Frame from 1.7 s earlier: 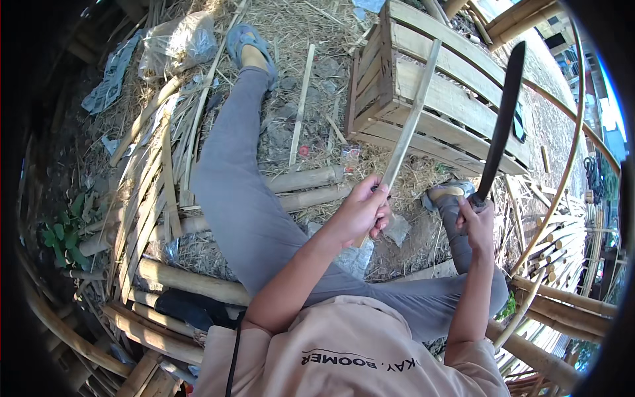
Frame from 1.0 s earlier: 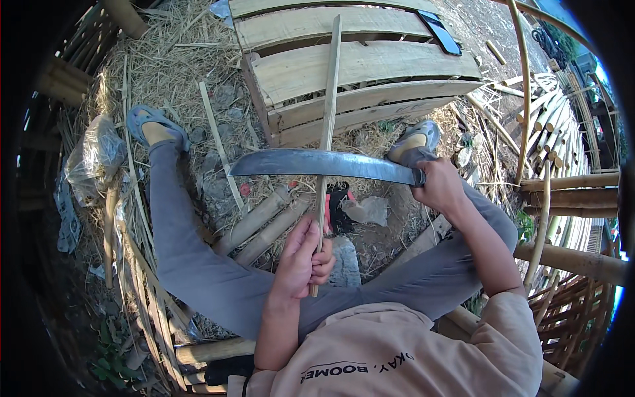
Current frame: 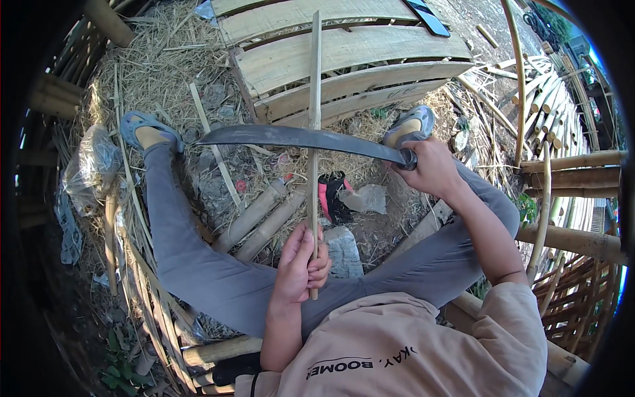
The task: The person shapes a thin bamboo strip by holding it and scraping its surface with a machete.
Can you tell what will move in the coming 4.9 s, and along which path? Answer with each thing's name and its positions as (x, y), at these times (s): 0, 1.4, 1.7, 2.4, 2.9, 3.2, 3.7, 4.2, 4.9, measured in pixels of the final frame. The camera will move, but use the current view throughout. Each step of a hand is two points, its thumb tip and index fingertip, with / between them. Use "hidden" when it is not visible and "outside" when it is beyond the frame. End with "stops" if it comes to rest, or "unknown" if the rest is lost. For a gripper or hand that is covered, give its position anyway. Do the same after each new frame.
thin bamboo strip: (314, 155) (309, 170) (309, 172) (298, 177) (292, 176) (289, 169) (315, 181) (306, 178) (312, 180)
machete with dark blade: (316, 139) (329, 149) (318, 160) (351, 76) (310, 156) (341, 77) (352, 87) (341, 120) (340, 158)
left hand: (306, 229)/(321, 237) (301, 250)/(311, 257) (306, 252)/(315, 262) (300, 268)/(313, 278) (298, 258)/(311, 266) (302, 279)/(313, 290) (314, 274)/(324, 287) (311, 265)/(320, 277) (316, 261)/(320, 274)
right hand: (398, 164)/(402, 151) (409, 165)/(417, 159) (405, 164)/(408, 155) (431, 126)/(436, 128) (400, 152)/(398, 142) (432, 128)/(435, 127) (431, 125)/(435, 122) (427, 141)/(427, 132) (425, 150)/(423, 136)

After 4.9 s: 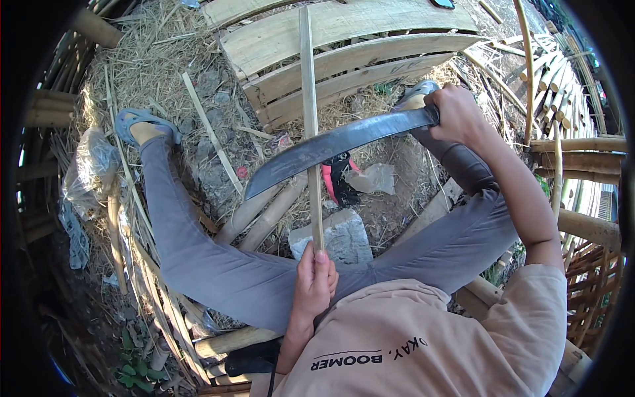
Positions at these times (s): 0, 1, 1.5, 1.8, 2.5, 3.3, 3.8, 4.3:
thin bamboo strip: (314, 164) (316, 166) (312, 166) (326, 177) (318, 200) (324, 202) stops
machete with dark blade: (343, 138) (386, 54) (327, 146) (359, 72) (355, 147) (332, 191) (331, 206) (339, 178)
left hand: (322, 250)/(327, 263) (329, 266)/(331, 276) (324, 254)/(330, 264) (332, 266)/(335, 277) (323, 261)/(328, 267) (320, 233)/(332, 250) (324, 229)/(338, 247) (325, 231)/(338, 249)
right hand: (434, 127)/(430, 112) (469, 96)/(469, 91) (424, 143)/(417, 128) (443, 104)/(446, 98) (439, 156)/(438, 147) (406, 193)/(417, 185) (413, 196)/(411, 180) (424, 170)/(420, 155)

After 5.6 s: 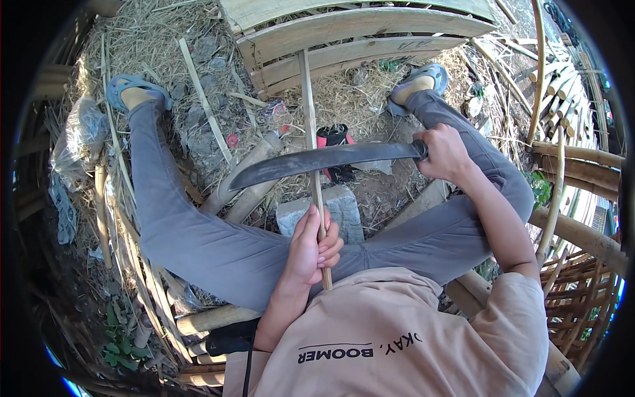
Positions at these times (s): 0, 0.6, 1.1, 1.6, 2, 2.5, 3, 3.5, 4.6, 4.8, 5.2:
machete with dark blade: (332, 156) (349, 104) (329, 186) (352, 135) (326, 182) (327, 185) (337, 159) (330, 187) (328, 195) (341, 122) (326, 192)
left hand: (313, 205)/(327, 226) (317, 209)/(330, 230) (313, 202)/(327, 222) (315, 204)/(329, 222) (318, 200)/(331, 211) (320, 201)/(331, 216) (319, 205)/(330, 218) (320, 207)/(331, 222) (322, 204)/(334, 222) (324, 210)/(335, 228) (316, 202)/(329, 219)
right hand: (424, 157)/(416, 139) (428, 135)/(424, 123) (416, 172)/(408, 156) (434, 139)/(429, 126) (417, 173)/(408, 155) (407, 167)/(404, 152) (421, 154)/(415, 139) (409, 165)/(402, 147) (402, 173)/(401, 157) (418, 144)/(414, 128) (410, 171)/(404, 156)

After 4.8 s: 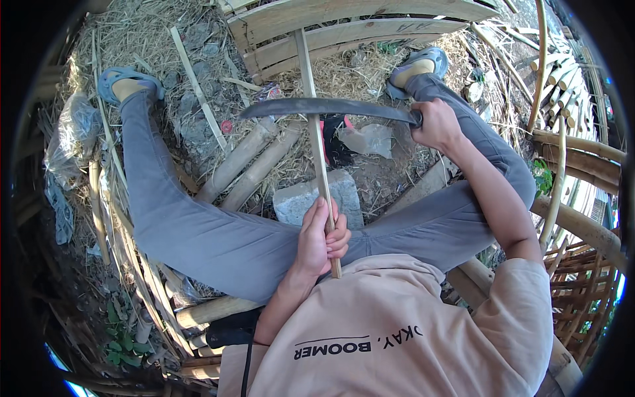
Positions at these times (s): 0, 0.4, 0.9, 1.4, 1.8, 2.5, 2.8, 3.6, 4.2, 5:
thin bamboo strip: (317, 151) (306, 149) (308, 147) (315, 149) (306, 149) (317, 148) (317, 151) (314, 151) (312, 159) (308, 171)
machete with dark blade: (337, 106) (323, 178) (327, 168) (351, 85) (324, 164) (337, 149) (348, 79) (325, 167) (344, 144) (319, 148)
left hand: (321, 196)/(333, 215) (313, 188)/(327, 205) (315, 187)/(328, 202) (319, 195)/(333, 210) (313, 188)/(328, 201) (322, 192)/(334, 208) stops
right hand: (417, 128)/(412, 112) (409, 156)/(403, 140) (405, 153)/(403, 135) (434, 112)/(426, 94) (410, 147)/(403, 130) (412, 132)/(413, 116) (430, 107)/(433, 94) (404, 146)/(399, 130) (418, 133)/(414, 115) (405, 157)/(407, 145)

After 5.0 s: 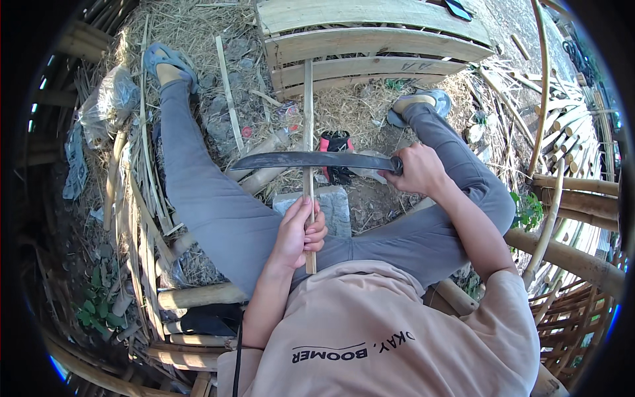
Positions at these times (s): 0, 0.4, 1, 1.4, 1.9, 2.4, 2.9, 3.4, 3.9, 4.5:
thin bamboo strip: (309, 169) (321, 168) (323, 175) (306, 168) (305, 169) (315, 170) (302, 172) (310, 169) stops
machete with dark blade: (323, 159) (330, 161) (329, 158) (314, 141) (308, 161) (320, 155) (342, 124) (316, 154) (320, 154) (315, 159)
left hand: (308, 196)/(318, 208) (321, 197)/(330, 212) (315, 221)/(323, 234) (305, 202)/(317, 200) (304, 195)/(316, 198) (317, 197)/(325, 207) (307, 202)/(319, 209) stops
right hand: (397, 176)/(401, 166) (391, 168)/(391, 156) (404, 165)/(403, 153) (403, 160)/(400, 148) (381, 176)/(386, 167) (384, 167)/(386, 157) (408, 150)/(406, 136) (387, 167)/(386, 158) (396, 167)/(392, 155) (387, 166)/(387, 155)

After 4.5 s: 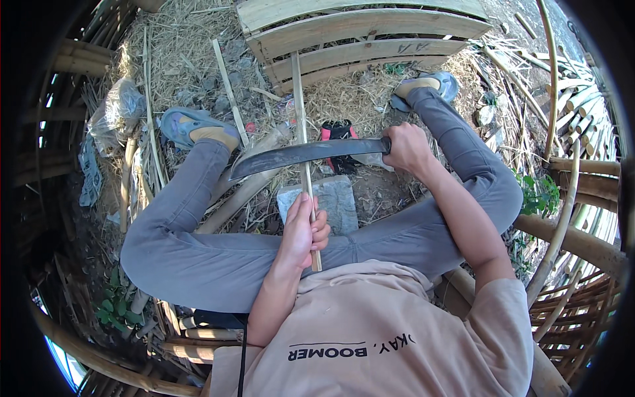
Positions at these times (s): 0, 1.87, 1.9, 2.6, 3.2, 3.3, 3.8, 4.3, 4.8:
machete with dark blade: (316, 151) (317, 145) (316, 146) (305, 174) (328, 137) (328, 137) (319, 139) (330, 119) (311, 155)
right hand: (389, 153)/(389, 142) (393, 145)/(391, 133) (392, 147)/(389, 135) (380, 167)/(376, 151) (396, 140)/(396, 127) (397, 139)/(397, 127) (396, 141)/(393, 129) (401, 136)/(396, 122) (393, 157)/(388, 144)

